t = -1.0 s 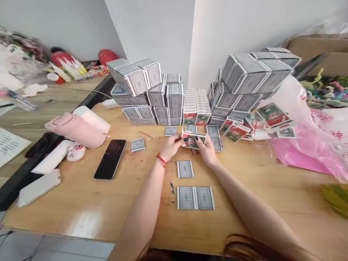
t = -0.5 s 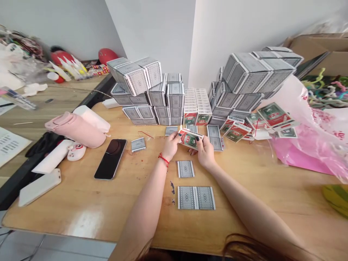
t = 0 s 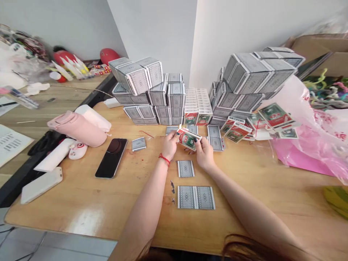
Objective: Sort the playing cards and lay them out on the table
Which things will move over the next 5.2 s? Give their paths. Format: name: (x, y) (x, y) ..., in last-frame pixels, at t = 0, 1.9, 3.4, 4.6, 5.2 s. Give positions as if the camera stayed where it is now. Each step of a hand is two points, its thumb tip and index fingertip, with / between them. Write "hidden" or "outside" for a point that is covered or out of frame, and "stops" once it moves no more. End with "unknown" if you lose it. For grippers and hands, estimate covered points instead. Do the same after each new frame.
red and green card box: (189, 139) (182, 139) (199, 137) hidden (189, 131)
deck of playing cards: hidden hidden (171, 134) (182, 141) (181, 147)
right hand: (195, 140)/(194, 142) (191, 149)/(193, 136) (201, 139)/(203, 136) unknown

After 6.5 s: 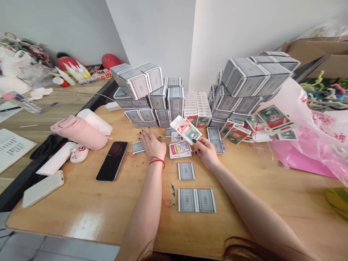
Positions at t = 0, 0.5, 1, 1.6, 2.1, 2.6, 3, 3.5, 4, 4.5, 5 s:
red and green card box: (189, 131) (187, 132) (185, 134) (181, 140) (185, 138) (185, 137) (184, 138) (184, 137) (187, 134) (189, 133) (185, 136)
left hand: (159, 138)/(153, 128) (163, 137)/(165, 133) (155, 132)/(152, 128) (172, 137)/(171, 134) (172, 140)/(178, 136) (175, 138)/(175, 132) (174, 136)/(172, 132) (170, 134)/(176, 135) (170, 135)/(172, 128) (167, 133)/(167, 129) (177, 139)/(177, 134)

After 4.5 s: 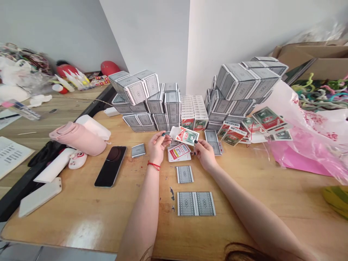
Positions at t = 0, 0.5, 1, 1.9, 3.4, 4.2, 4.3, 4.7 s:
left hand: (165, 136)/(165, 132) (175, 142)/(175, 137) (168, 137)/(169, 134) (186, 150)/(180, 133) (181, 141)/(174, 127) (177, 140)/(178, 131) (175, 139)/(177, 131) (174, 137)/(175, 133)

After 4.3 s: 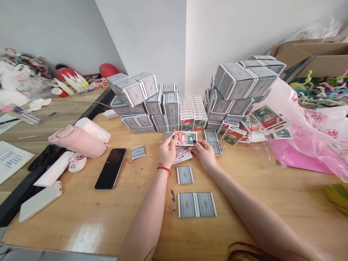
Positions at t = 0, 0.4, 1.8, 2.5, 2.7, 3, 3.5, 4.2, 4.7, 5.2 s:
red and green card box: (186, 138) (185, 139) (184, 140) (185, 140) (185, 140) (185, 140) (183, 141) (182, 140) (208, 121) (276, 117)
left hand: (175, 140)/(176, 132) (173, 137)/(175, 134) (174, 138)/(178, 139) (180, 141)/(177, 130) (182, 142)/(177, 130) (180, 141)/(176, 132) (176, 139)/(178, 137) (173, 139)/(174, 130) (166, 137)/(171, 135) (175, 140)/(177, 139)
right hand: (195, 141)/(195, 142) (195, 142)/(195, 142) (193, 144)/(194, 144) (193, 145)/(194, 146) (192, 145)/(194, 146) (192, 146)/(194, 147) (189, 147)/(193, 148) (190, 147)/(191, 145) (220, 128)/(220, 127) (284, 124)/(284, 117)

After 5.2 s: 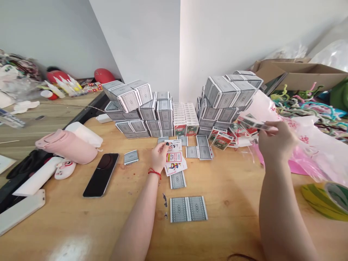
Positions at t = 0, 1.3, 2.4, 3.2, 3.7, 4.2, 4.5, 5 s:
red and green card box: (257, 125) (239, 128) stops
left hand: (168, 145)/(170, 144) (170, 148)/(173, 141) (165, 145)/(165, 145) (171, 152)/(171, 155) (171, 148)/(171, 151) (168, 146)/(170, 151) stops
right hand: (264, 131)/(264, 125) (179, 168)/(171, 163) (176, 169)/(175, 162) (179, 167)/(176, 159) (179, 166)/(175, 152) (177, 165)/(174, 156) (186, 154)/(177, 150) (175, 170)/(172, 151)

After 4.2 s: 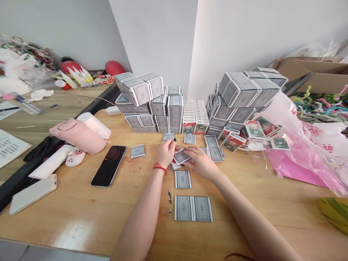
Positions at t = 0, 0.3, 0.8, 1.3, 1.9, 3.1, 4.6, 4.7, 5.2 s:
deck of playing cards: (181, 157) (182, 158) (182, 158) (180, 158) (173, 159) (180, 146) (181, 147) (182, 146) (182, 150)
left hand: (176, 143)/(177, 148) (175, 142)/(176, 148) (174, 141)/(177, 147) (168, 139)/(173, 145) (160, 137)/(167, 141) (163, 136)/(171, 138) (177, 141)/(180, 138) (177, 141)/(180, 138) (180, 146)/(181, 137)
right hand: (184, 163)/(181, 154) (194, 153)/(185, 148) (182, 167)/(180, 148) (181, 167)/(178, 153) (176, 173)/(173, 155) (177, 149)/(181, 141) (182, 150)/(182, 141) (183, 149)/(181, 142) (189, 150)/(184, 145)

